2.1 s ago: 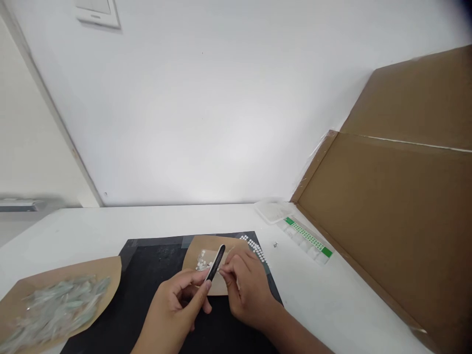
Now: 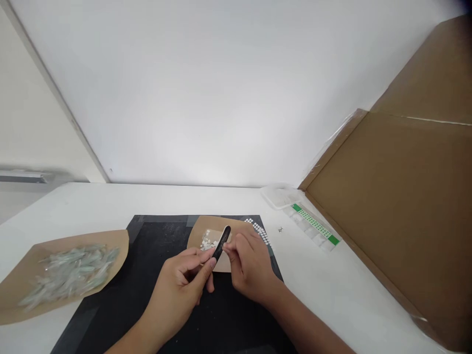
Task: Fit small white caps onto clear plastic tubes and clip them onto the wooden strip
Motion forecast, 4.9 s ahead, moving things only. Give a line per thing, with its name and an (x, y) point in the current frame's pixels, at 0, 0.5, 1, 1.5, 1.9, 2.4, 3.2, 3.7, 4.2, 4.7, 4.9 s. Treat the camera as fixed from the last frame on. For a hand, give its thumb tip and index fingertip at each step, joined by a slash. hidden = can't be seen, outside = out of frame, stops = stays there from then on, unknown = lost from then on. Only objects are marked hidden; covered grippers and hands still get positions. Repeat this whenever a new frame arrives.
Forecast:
small clear plastic piece: (224, 246) (218, 255) (216, 253) (216, 248) (220, 238) (219, 240) (222, 235) (223, 235) (221, 237) stops
left hand: (216, 260)/(221, 263) (215, 259)/(213, 287) (213, 256)/(210, 284) (211, 257)/(209, 285) (211, 256)/(210, 282) (210, 255)/(212, 281) (211, 256)/(211, 284) (210, 256)/(210, 284) (211, 257)/(210, 289) (210, 260)/(211, 288) (209, 257)/(210, 284)

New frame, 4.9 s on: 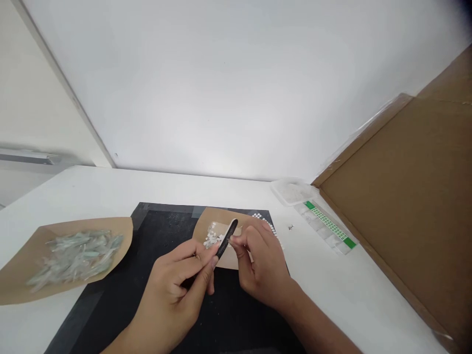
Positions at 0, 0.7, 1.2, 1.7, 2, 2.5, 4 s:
small clear plastic piece: (229, 239) (222, 256) (231, 248) (233, 245) (231, 245) (234, 243) (231, 251)
left hand: (217, 257)/(216, 287) (215, 258)/(221, 278) (216, 261)/(230, 251) (218, 262)/(230, 251) (218, 261)/(228, 246) (217, 261)/(227, 245) (220, 257)/(225, 238)
right hand: (237, 243)/(240, 259) (231, 254)/(232, 267) (237, 249)/(240, 255) (238, 246)/(239, 250) (234, 248)/(237, 250) (236, 244)/(239, 247) (235, 251)/(238, 250)

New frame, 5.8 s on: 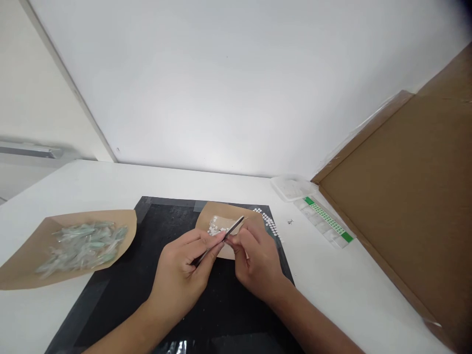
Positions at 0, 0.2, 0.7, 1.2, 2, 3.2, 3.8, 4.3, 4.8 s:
black nail file: (223, 239) (222, 239) (220, 238) (211, 225) (221, 237) (222, 244) (213, 227) (209, 226) (216, 237)
small clear plastic piece: (226, 239) (226, 240) (224, 239) (228, 244) (232, 245) (228, 252) (230, 255) (235, 245) (232, 245)
left hand: (220, 244)/(231, 234) (219, 245)/(231, 233) (219, 245)/(231, 235) (213, 235)/(221, 225) (225, 247)/(233, 245) (225, 244)/(224, 261) (220, 233)/(217, 243) (215, 231)/(220, 237) (225, 245)/(234, 242)
right hand: (238, 235)/(238, 251) (236, 235)/(238, 251) (235, 232)/(237, 247) (230, 243)/(238, 247) (231, 246)/(237, 248) (227, 261)/(238, 261) (229, 260)/(239, 260) (234, 248)/(245, 248) (232, 247)/(241, 248)

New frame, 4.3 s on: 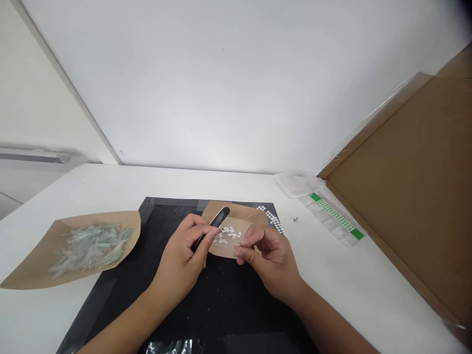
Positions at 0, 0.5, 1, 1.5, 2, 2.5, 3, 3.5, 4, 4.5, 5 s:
black nail file: (210, 227) (217, 238) (219, 236) (217, 229) (207, 222) (207, 223) (218, 232) (218, 234) (219, 234) (226, 246) (223, 244)
left hand: (217, 232)/(222, 238) (227, 246)/(235, 243) (220, 248)/(227, 251) (214, 243)/(220, 243) (209, 230)/(214, 230) (213, 232)/(216, 229) (223, 241)/(230, 246) (226, 244)/(228, 250) (224, 244)/(227, 253) (226, 251)/(234, 234) (227, 248)/(234, 239)
right hand: (236, 249)/(248, 250) (233, 249)/(244, 249) (229, 253)/(239, 257) (231, 251)/(241, 255) (235, 248)/(244, 252) (236, 244)/(243, 247) (232, 248)/(239, 248) (231, 252)/(237, 251) (234, 262)/(231, 257) (243, 243)/(243, 248) (237, 243)/(236, 247)

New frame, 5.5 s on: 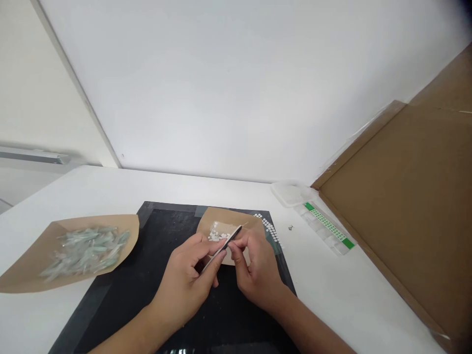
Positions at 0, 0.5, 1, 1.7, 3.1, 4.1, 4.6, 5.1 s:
black nail file: (222, 248) (222, 248) (223, 245) (223, 243) (220, 235) (201, 227) (203, 220) (206, 214)
small clear plastic piece: (230, 242) (229, 244) (228, 244) (225, 243) (249, 225) (181, 256) (60, 233) hidden
left hand: (224, 253)/(232, 245) (223, 254)/(231, 245) (225, 252)/(232, 243) (222, 250)/(229, 241) (218, 244)/(223, 234) (205, 228)/(207, 224) unknown
right hand: (235, 244)/(236, 251) (235, 242)/(237, 251) (236, 241)/(239, 250) (233, 238)/(236, 248) (255, 223)/(256, 238) (192, 258)/(187, 265) (86, 231)/(59, 232) (103, 266)/(102, 256)

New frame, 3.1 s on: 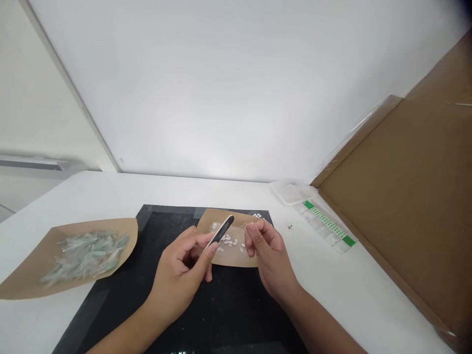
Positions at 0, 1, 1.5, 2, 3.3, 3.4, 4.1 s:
black nail file: (217, 236) (198, 229) (201, 222) (203, 216) (199, 215) (200, 215) (194, 225)
small clear plastic piece: (246, 225) (177, 258) (58, 239) hidden hidden hidden hidden
left hand: (215, 245)/(220, 235) (202, 230)/(205, 226) unknown
right hand: (251, 223)/(253, 238) (188, 260)/(182, 267) (84, 236)/(57, 238) (102, 271)/(101, 260) (81, 261)/(83, 260) (78, 261)/(79, 260) (200, 217)/(194, 224)

